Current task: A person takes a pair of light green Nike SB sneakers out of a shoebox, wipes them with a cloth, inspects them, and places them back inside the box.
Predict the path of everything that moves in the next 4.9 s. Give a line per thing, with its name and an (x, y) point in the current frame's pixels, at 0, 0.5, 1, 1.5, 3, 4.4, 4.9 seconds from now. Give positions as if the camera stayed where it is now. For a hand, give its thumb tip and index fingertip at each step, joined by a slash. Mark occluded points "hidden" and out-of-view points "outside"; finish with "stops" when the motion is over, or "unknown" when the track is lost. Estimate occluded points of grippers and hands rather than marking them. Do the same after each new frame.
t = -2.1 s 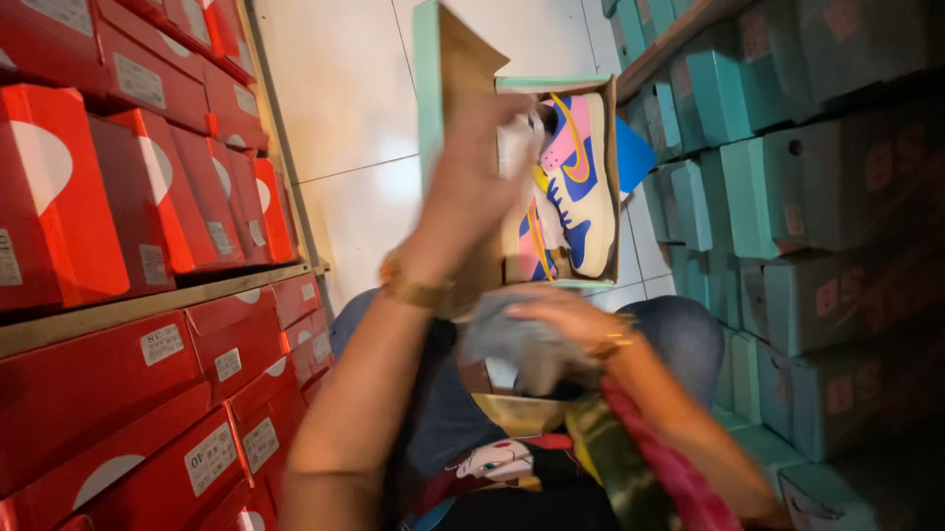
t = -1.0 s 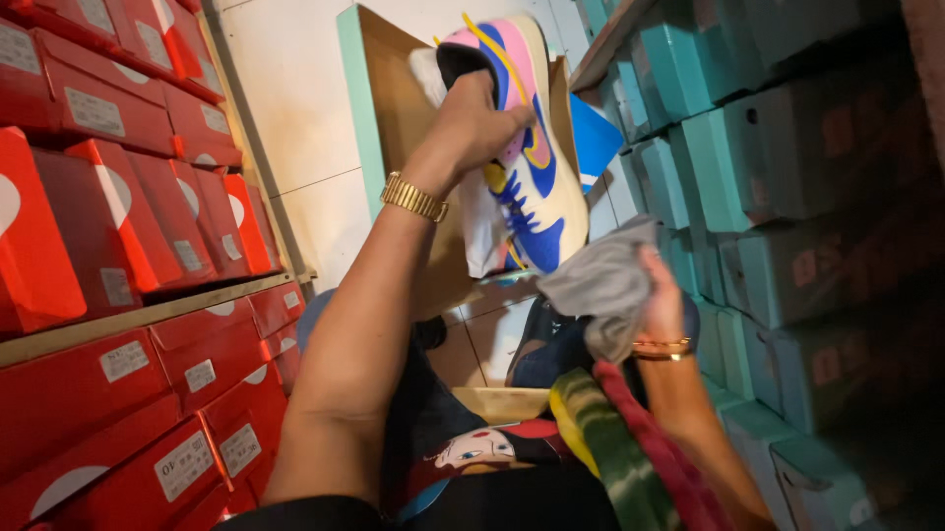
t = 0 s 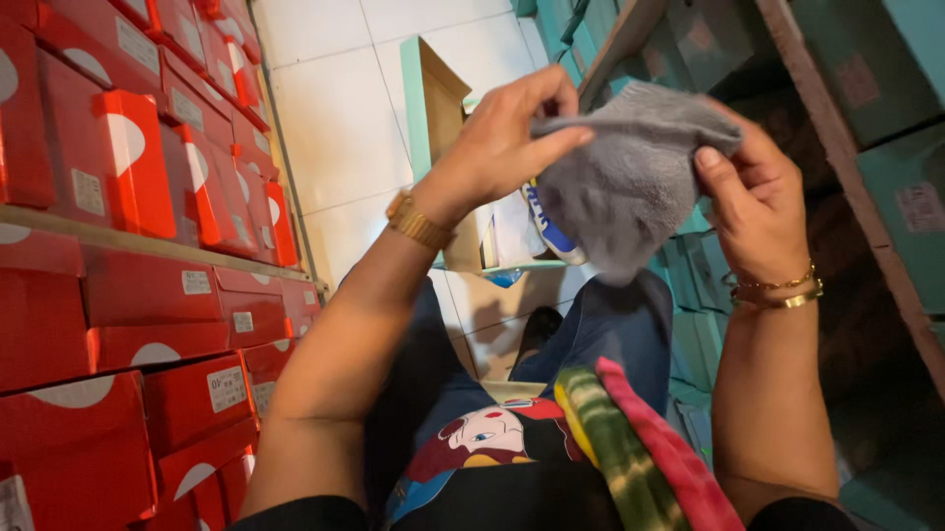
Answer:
pink, blue and cream sneaker: (546, 224) (546, 224) (546, 224) (546, 224) (560, 189) (686, 232) (693, 237)
gray cloth: (628, 174) (607, 256) (595, 216) (668, 152) (675, 254) (785, 305) (784, 332)
left hand: (585, 144)/(564, 136) (613, 255)/(616, 246) (586, 204)/(591, 200) (628, 49)/(674, 18) (572, 135)/(560, 107) (680, 228)/(659, 234) (681, 239)/(638, 239)
right hand: (704, 158)/(704, 113) (680, 232)/(647, 200) (684, 246)/(676, 231) (757, 134)/(791, 55) (689, 250)/(686, 232) (792, 337)/(778, 281) (755, 345)/(770, 298)

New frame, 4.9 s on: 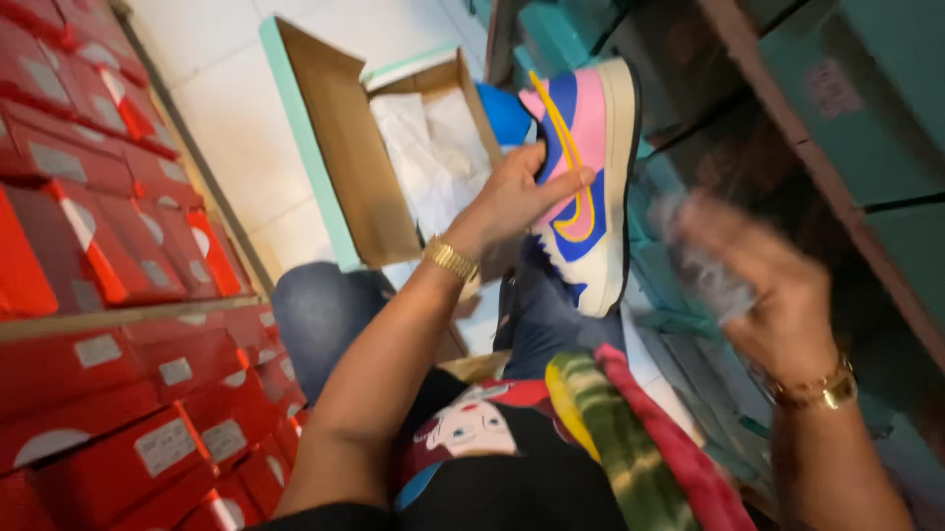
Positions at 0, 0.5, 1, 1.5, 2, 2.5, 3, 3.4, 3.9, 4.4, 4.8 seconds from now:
pink, blue and cream sneaker: (586, 184) (563, 179) (556, 181) (546, 191) (551, 208) (563, 233) (481, 114) (445, 96) (388, 71) (473, 76) (480, 105)
gray cloth: (706, 263) (638, 331) (650, 332) (657, 288) (688, 271) (695, 227) (556, 218) (496, 168) (455, 211) (572, 161) (516, 131)
left hand: (592, 182)/(550, 192) (557, 175)/(535, 191) (570, 154)/(554, 166) (544, 295)/(544, 220) (548, 259)/(557, 230) (569, 289)/(565, 272) (484, 170)/(464, 157) (430, 104)/(436, 88) (359, 47)/(396, 37) (460, 122)/(460, 117) (483, 126)/(480, 110)
right hand: (682, 281)/(685, 230) (640, 346)/(618, 312) (647, 352)/(639, 313) (643, 300)/(649, 265) (678, 271)/(690, 243) (691, 236)/(700, 195) (567, 220)/(544, 186) (488, 174)/(470, 104) (467, 276)/(434, 152) (569, 138)/(564, 109) (528, 153)/(502, 95)

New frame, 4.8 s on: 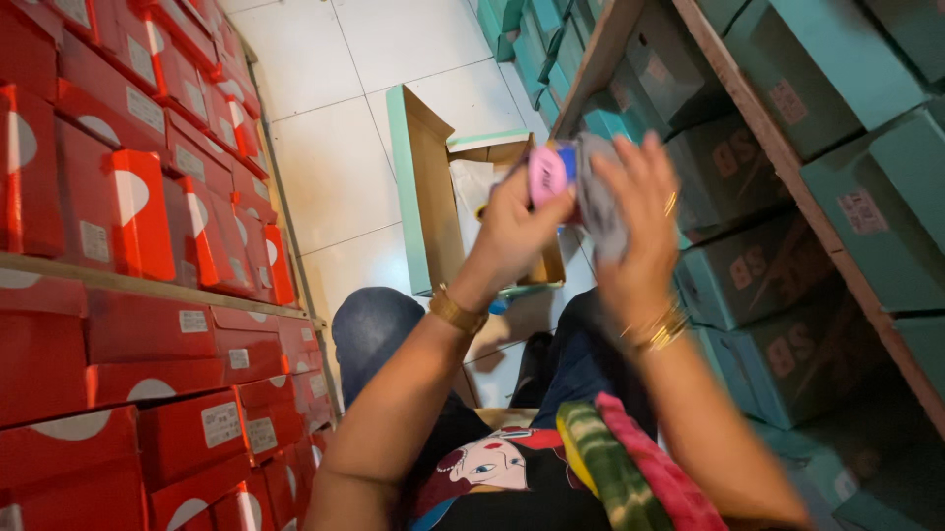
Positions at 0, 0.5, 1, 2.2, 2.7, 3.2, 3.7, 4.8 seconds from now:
pink, blue and cream sneaker: (558, 177) (576, 156) (619, 176) (746, 304) stops
pink, blue and cream sneaker: hidden hidden hidden (493, 261) (498, 225) (503, 227) (577, 232) (619, 294)
gray cloth: (602, 199) (688, 281) (630, 318) (554, 293) (545, 267) (554, 282) (641, 273) (718, 284)
white tissue paper: (472, 199) (472, 199) (472, 199) (504, 150) (505, 146) (564, 216) stops
left hand: (573, 191)/(569, 179) (636, 230)/(615, 215) (629, 278)/(627, 285) (541, 199)/(546, 174) (518, 251)/(488, 223) (481, 240)/(480, 234) (541, 272)/(546, 236) (590, 274)/(616, 268)
right hand: (609, 218)/(597, 170) (697, 261)/(695, 234) (613, 308)/(629, 258) (533, 285)/(545, 249) (509, 250)/(526, 218) (519, 266)/(536, 254) (633, 224)/(617, 226) (710, 305)/(700, 277)

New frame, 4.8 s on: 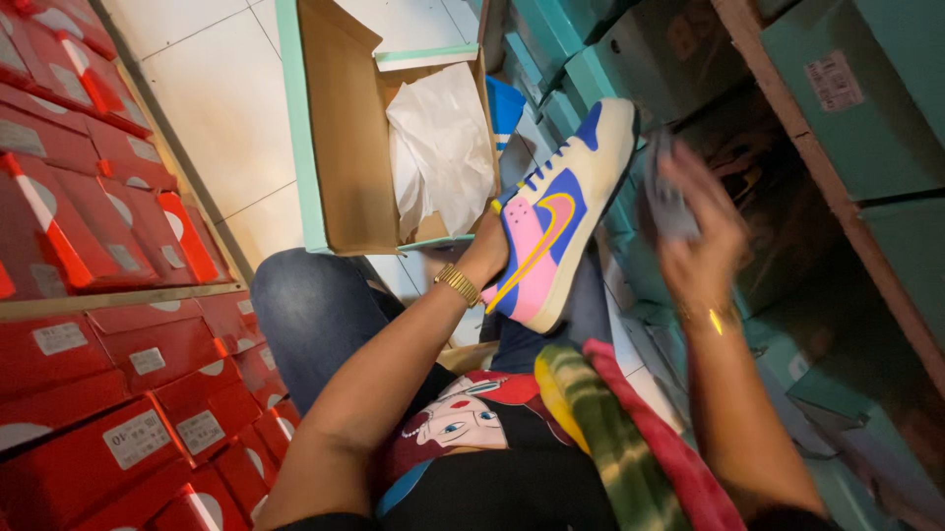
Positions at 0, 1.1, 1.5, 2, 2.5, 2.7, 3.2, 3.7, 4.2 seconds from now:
pink, blue and cream sneaker: (564, 214) (575, 193) (589, 192) (552, 184) (660, 188) (694, 216) (567, 159) (506, 172) (474, 176)
gray cloth: (667, 189) (608, 261) (607, 314) (644, 256) (738, 227) (842, 244) (627, 285) (607, 308) (670, 309)
left hand: (532, 195)/(559, 184) (572, 281)/(554, 278) (581, 276)/(566, 265) (576, 304)/(560, 280) (675, 206)/(636, 241) (686, 173)/(625, 216) (534, 95)/(538, 117) (500, 136)/(492, 127) (407, 132)/(423, 135)
right hand: (660, 214)/(648, 184) (605, 281)/(590, 244) (600, 333)/(586, 290) (631, 261)/(625, 232) (744, 263)/(740, 199) (831, 237)/(805, 195) (634, 300)/(616, 262) (598, 340)/(601, 292) (690, 309)/(670, 287)

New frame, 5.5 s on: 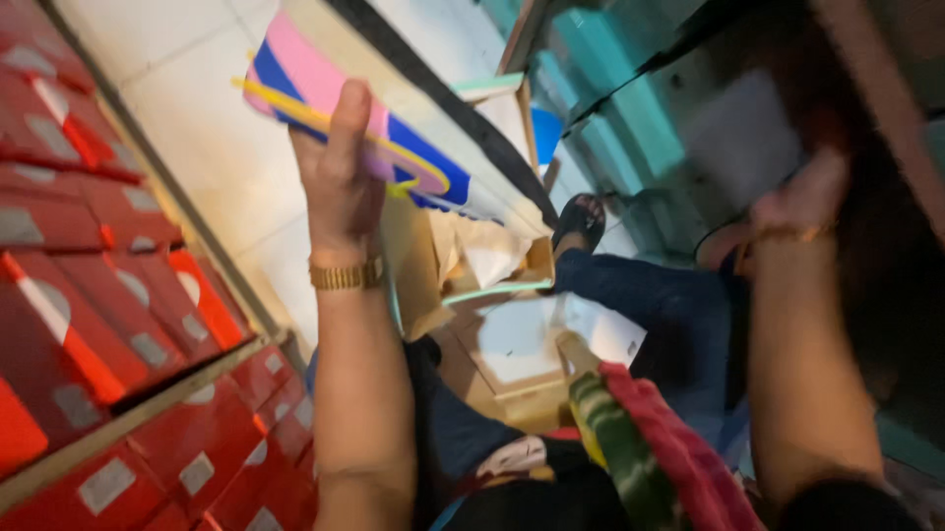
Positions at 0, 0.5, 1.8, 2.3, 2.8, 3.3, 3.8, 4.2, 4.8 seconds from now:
pink, blue and cream sneaker: (399, 125) (362, 113) (235, 125) (235, 118) (246, 119) (401, 128) (598, 64) (446, 146) (481, 195)
white tissue paper: (487, 243) (489, 174) (539, 158) (549, 153) (534, 152) (529, 123) stops
light green shoebox with hinged lid: (465, 243) (465, 243) (465, 243) (465, 243) (465, 243) (465, 243) (465, 243) (421, 212) (451, 212)
left hand: (358, 106)/(334, 84) (395, 108)/(382, 140) (177, 116)/(154, 104) (177, 119)/(156, 112) (191, 114)/(109, 137) (353, 202)/(419, 105) (570, 263)/(563, 213) (382, 156)/(266, 110) (351, 227)/(261, 183)
right hand: (791, 144)/(779, 118) (489, 246)/(521, 185) (644, 144)/(668, 110) (445, 208)/(467, 200) (430, 176)/(427, 187) (596, 180)/(488, 225) (661, 94)/(621, 65) (475, 206)/(503, 128) (478, 231)/(493, 180)

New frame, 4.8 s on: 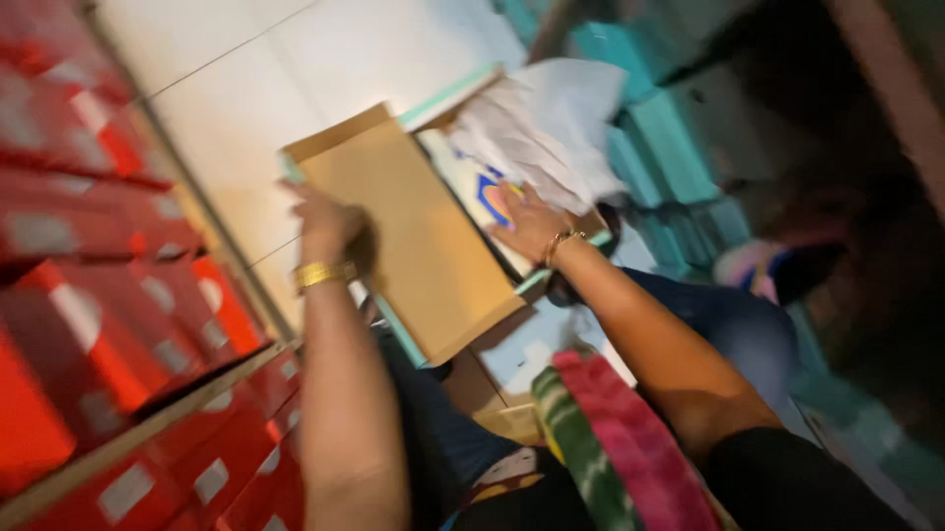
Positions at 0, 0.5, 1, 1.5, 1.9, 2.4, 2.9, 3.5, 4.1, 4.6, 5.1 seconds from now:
pink, blue and cream sneaker: (780, 271) (778, 260) (725, 233) (519, 175) (527, 125) (507, 144) (580, 219) stops
pink, blue and cream sneaker: (484, 199) (492, 231) (492, 231) (492, 231) (492, 231) (492, 231) (475, 194) (513, 223) (543, 245) (543, 245) hidden
white tissue paper: (546, 133) (546, 133) (546, 133) (546, 133) (546, 133) (546, 133) (552, 125) (500, 182) (470, 200) (468, 205) (514, 168)
left hand: (359, 228)/(273, 185) (352, 174)/(239, 135) (603, 267)/(572, 166) (451, 215)/(412, 93) (442, 146)/(352, 84) (494, 208)/(480, 153) (520, 243)/(519, 197) (451, 109)/(394, 117) (386, 167)/(366, 151) (366, 174)/(359, 156) (435, 91)/(434, 73)
right hand: (485, 233)/(501, 183) (774, 323)/(772, 280) (709, 279)/(735, 262) (637, 235)/(635, 89) (557, 207)/(586, 143) (552, 215)/(559, 160) (588, 168)/(579, 195) (508, 302)/(499, 270) (508, 310)/(499, 282) (486, 307)/(474, 298) (522, 259)/(527, 264)

